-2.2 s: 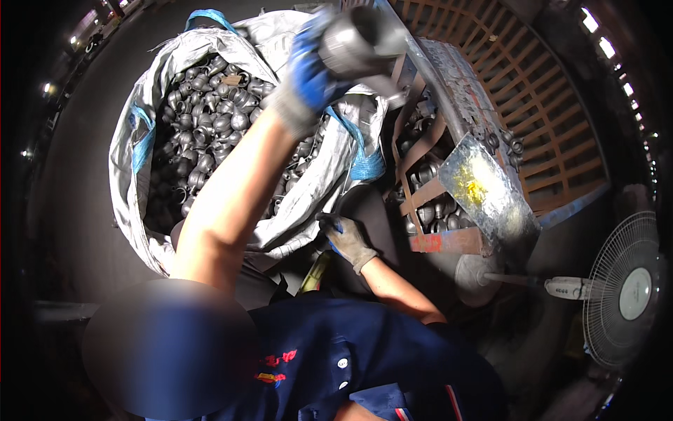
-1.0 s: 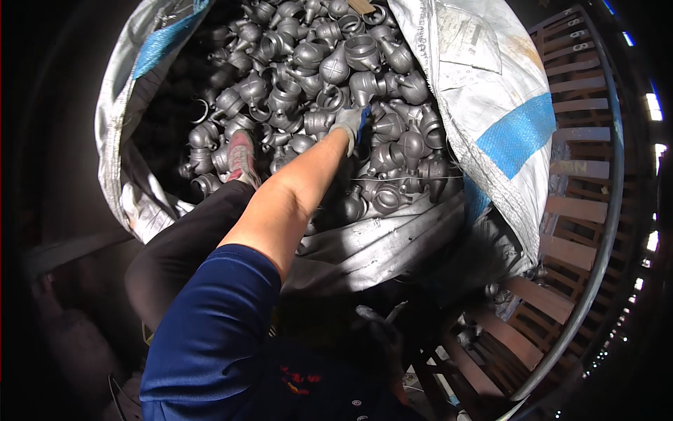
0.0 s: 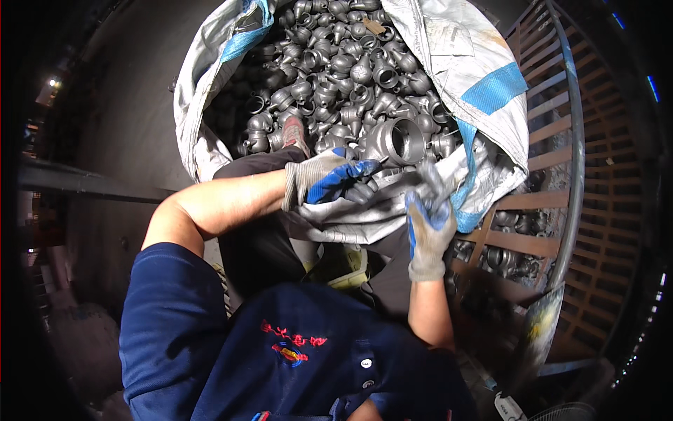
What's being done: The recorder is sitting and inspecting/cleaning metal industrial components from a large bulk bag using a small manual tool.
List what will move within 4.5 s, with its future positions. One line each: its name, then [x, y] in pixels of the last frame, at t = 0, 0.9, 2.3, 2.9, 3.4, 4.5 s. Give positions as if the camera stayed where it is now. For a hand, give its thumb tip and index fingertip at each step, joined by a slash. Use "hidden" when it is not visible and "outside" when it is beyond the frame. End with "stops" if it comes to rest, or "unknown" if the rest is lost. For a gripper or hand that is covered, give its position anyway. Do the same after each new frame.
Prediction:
grey cast metal pipe fitting: [393, 142] [356, 159] [362, 168] [362, 178] [378, 207] [363, 185]
small thin metal hand tool: [433, 181] [403, 198] hidden [413, 206] [454, 165] [387, 209]
left hand: [375, 167]/[379, 178] [333, 129]/[355, 126] [333, 125]/[355, 124] [350, 142]/[356, 142] [368, 234]/[400, 173] [360, 222]/[379, 161]
right hand: [408, 197]/[425, 174] [385, 216]/[389, 200] [412, 210]/[395, 212] [388, 214]/[397, 201] [419, 196]/[423, 178] [418, 244]/[406, 219]

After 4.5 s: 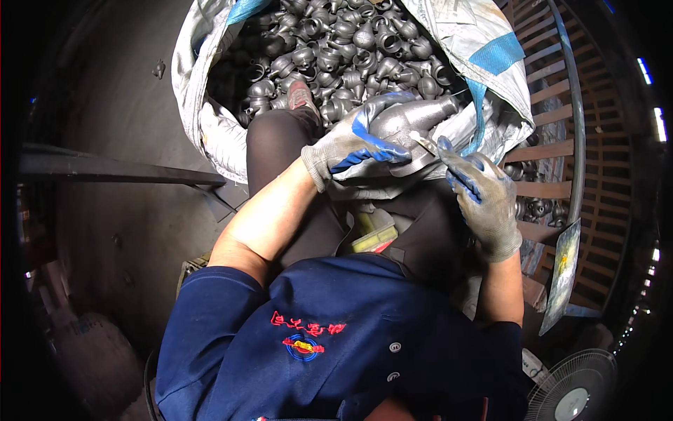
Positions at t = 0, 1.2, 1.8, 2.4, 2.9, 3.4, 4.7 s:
grey cast metal pipe fitting: [408, 126] [412, 130] [422, 132] [423, 145] stops
small thin metal hand tool: [432, 148] [436, 150] [471, 162] [464, 167] [459, 164] [457, 163] [489, 155]
left hand: [411, 160]/[418, 105] [409, 165]/[415, 102] [423, 164]/[428, 104] [432, 154]/[439, 118] [427, 157]/[429, 116] [427, 179]/[439, 132] [382, 115]/[390, 111]
right hand: [463, 180]/[452, 155] [459, 180]/[452, 157] [445, 174]/[447, 157] [432, 178]/[433, 162] [428, 180]/[432, 178] [436, 175]/[437, 174] [459, 155]/[464, 148]

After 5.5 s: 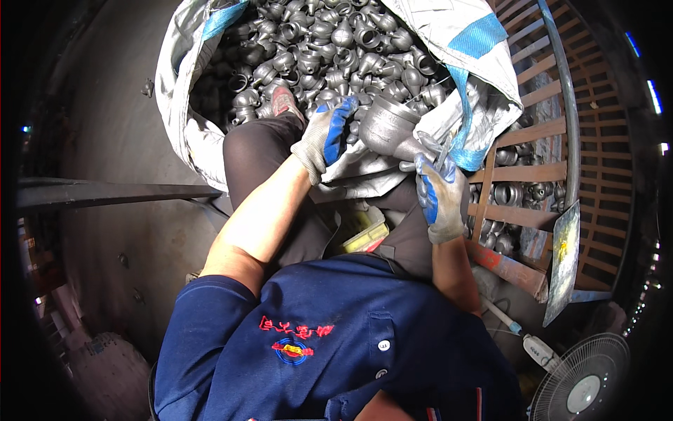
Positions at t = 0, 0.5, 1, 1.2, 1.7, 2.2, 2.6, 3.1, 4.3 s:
grey cast metal pipe fitting: [390, 128] [393, 131] [401, 137] [405, 141] [410, 160] [388, 137] [375, 122] stops
small thin metal hand tool: [444, 154] [448, 158] [456, 159] [456, 160] [466, 152] [451, 149] [403, 145] [399, 141] [397, 147]
left hand: [356, 102]/[366, 104] [374, 130]/[374, 118] [376, 108]/[379, 113] [374, 108]/[381, 110] [402, 169]/[416, 141] [386, 162]/[394, 152] [379, 141]/[383, 129] [373, 141]/[377, 132] [374, 139]/[375, 131]
right hand: [424, 159]/[425, 145] [421, 165]/[427, 142] [437, 168]/[433, 156] [439, 167]/[435, 156] [452, 165]/[444, 151] [439, 166]/[441, 139] [425, 174]/[421, 152] [420, 167]/[415, 145] [415, 169]/[411, 147]

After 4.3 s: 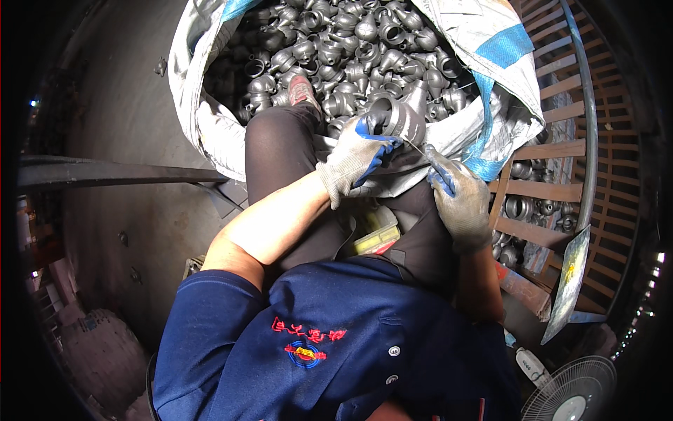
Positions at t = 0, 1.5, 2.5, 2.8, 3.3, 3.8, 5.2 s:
grey cast metal pipe fitting: [400, 121] [416, 151] [409, 159] [411, 142] [421, 173] [451, 158] [447, 158]
small thin metal hand tool: [420, 151] [488, 138] hidden hidden [489, 159] hidden hidden
left hand: [396, 140]/[398, 131] [416, 150]/[416, 140] [405, 161]/[406, 171] [411, 161]/[415, 157] [417, 162]/[437, 147] [449, 190]/[457, 138] [453, 194]/[444, 141]
right hand: [436, 175]/[434, 152] [469, 152]/[467, 136] [415, 183]/[414, 155] [417, 176]/[420, 150] [464, 172]/[453, 158] [483, 160]/[476, 147] [480, 172]/[483, 151]

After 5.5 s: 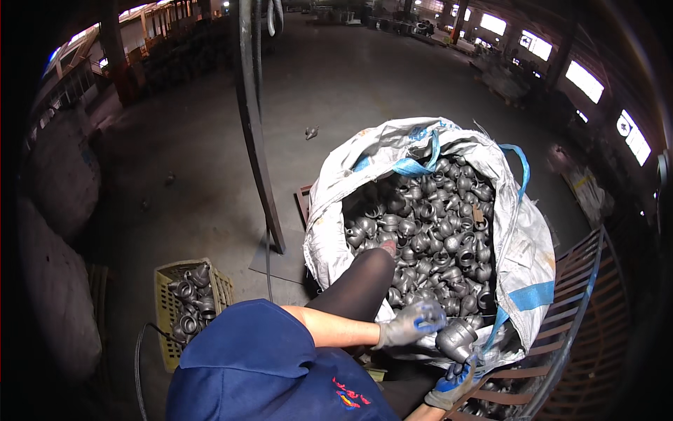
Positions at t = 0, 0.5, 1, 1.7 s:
grey cast metal pipe fitting: [456, 339] [447, 330] [441, 317] [437, 326]
small thin metal hand tool: hidden hidden [468, 334] [476, 350]
left hand: [439, 329]/[449, 317] [439, 303]/[449, 325] [429, 308]/[433, 307] [434, 297]/[441, 308]
right hand: [479, 358]/[482, 351] [473, 346]/[478, 337] [439, 330]/[473, 324] [461, 346]/[463, 339]

